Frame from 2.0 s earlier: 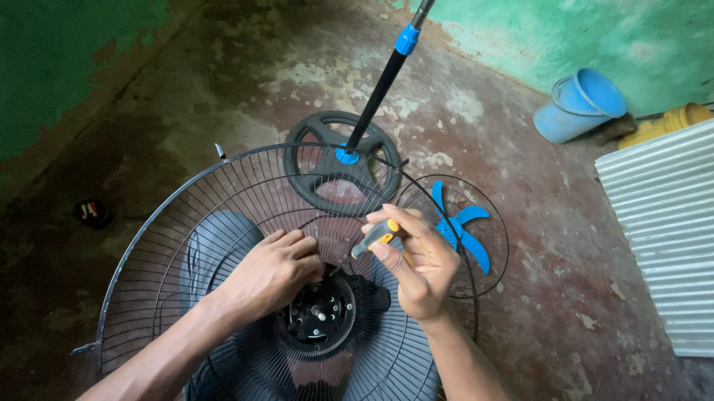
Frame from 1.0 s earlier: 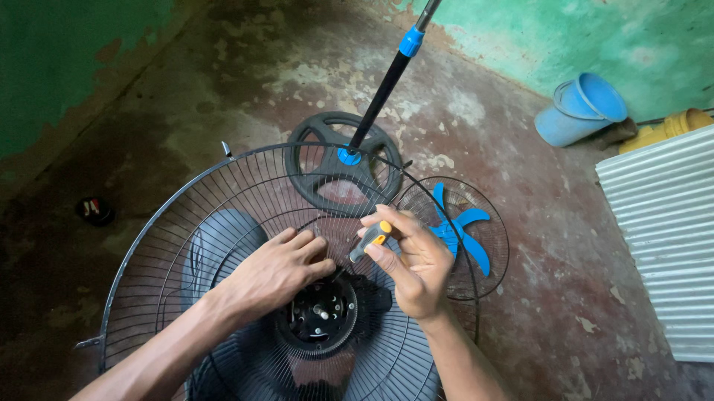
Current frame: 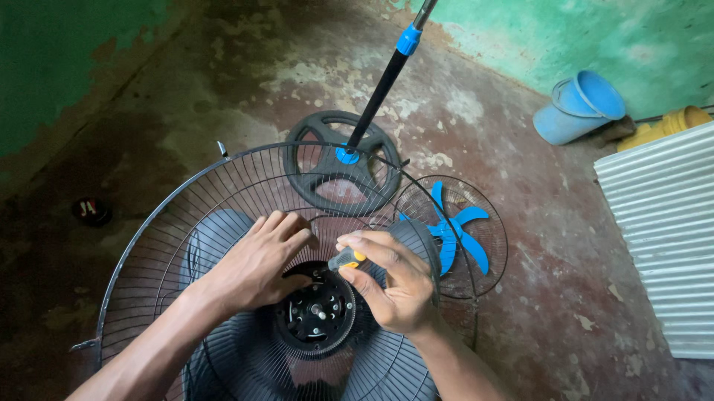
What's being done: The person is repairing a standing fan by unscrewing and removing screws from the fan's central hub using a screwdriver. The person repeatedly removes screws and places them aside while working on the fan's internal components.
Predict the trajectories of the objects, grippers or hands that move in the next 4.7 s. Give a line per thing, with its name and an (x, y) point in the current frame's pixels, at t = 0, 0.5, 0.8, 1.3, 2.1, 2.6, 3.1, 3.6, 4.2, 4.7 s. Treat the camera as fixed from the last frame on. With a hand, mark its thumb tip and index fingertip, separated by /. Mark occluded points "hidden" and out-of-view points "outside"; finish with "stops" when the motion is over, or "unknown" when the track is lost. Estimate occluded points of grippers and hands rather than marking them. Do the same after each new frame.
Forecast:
grey and yellow screwdriver: (339, 262) (337, 262) (333, 265) (336, 259) (344, 259) (350, 257) (351, 256) (365, 244) (365, 243) (373, 250)
small silver screw: (316, 274) (316, 274) (316, 274) (316, 274) (316, 274) hidden hidden hidden hidden (319, 253)
left hand: (306, 285)/(311, 239) (307, 285)/(318, 226) (296, 288)/(316, 226) (294, 288)/(316, 226) (314, 281)/(313, 224) (314, 281)/(318, 244) (314, 284)/(317, 269) (313, 283)/(316, 270) (316, 278)/(315, 265) (315, 246)/(320, 256)
right hand: (346, 270)/(351, 239) (353, 267)/(344, 238) (338, 278)/(328, 251) (352, 262)/(342, 239) (350, 269)/(355, 243) (358, 257)/(348, 240) (360, 257)/(351, 240) (370, 239)/(371, 218) (367, 234)/(374, 214) (352, 249)/(351, 239)

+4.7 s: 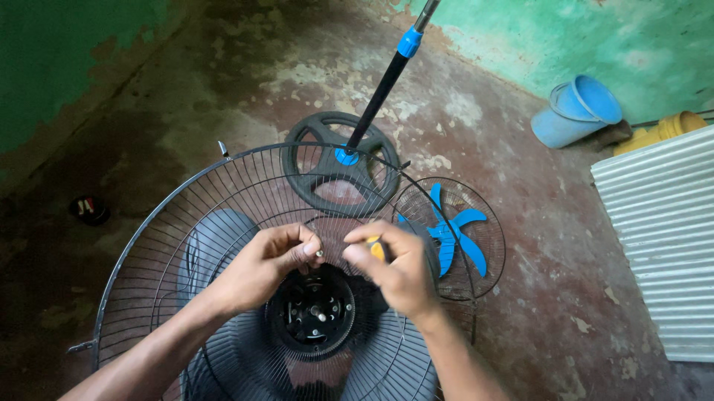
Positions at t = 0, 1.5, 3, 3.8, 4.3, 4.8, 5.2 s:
grey and yellow screwdriver: (373, 252) (401, 246) (382, 269) (381, 270) (376, 279) (377, 191) (406, 186)
black fan motor head with wire guard: (315, 311) (307, 313) (227, 242) (209, 281) (214, 277) (239, 252) (258, 256)
small silver screw: (319, 254) hidden hidden hidden (373, 259) hidden hidden
left hand: (315, 247)/(320, 257) (318, 331)/(322, 323) (228, 244)/(222, 238) (220, 286)/(216, 278) (218, 290)/(212, 282) (240, 259)/(239, 252) (267, 257)/(270, 249)
right hand: (352, 250)/(351, 241) (371, 232)/(370, 228) (380, 248)/(379, 245) (373, 257)/(373, 254) (378, 251)/(379, 251) (359, 197)/(355, 194) (394, 193)/(387, 186)

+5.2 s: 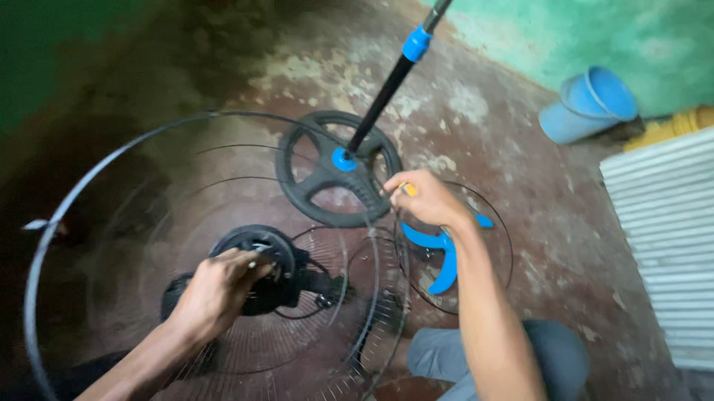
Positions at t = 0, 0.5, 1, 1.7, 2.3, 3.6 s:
grey and yellow screwdriver: (406, 193) hidden hidden (493, 293) (488, 285) (382, 297)
black fan motor head with wire guard: (254, 267) (265, 269) (273, 282) (306, 327) (321, 348) (325, 338)
left hand: (263, 269)/(267, 260) (278, 262)/(274, 258) (284, 269)/(279, 268) (315, 320)/(315, 310) (337, 350)/(340, 346) (308, 332)/(324, 254)
right hand: (393, 200)/(386, 193) outside outside/(406, 399) (469, 290)/(471, 256) (467, 278)/(470, 249) (376, 299)/(388, 289)

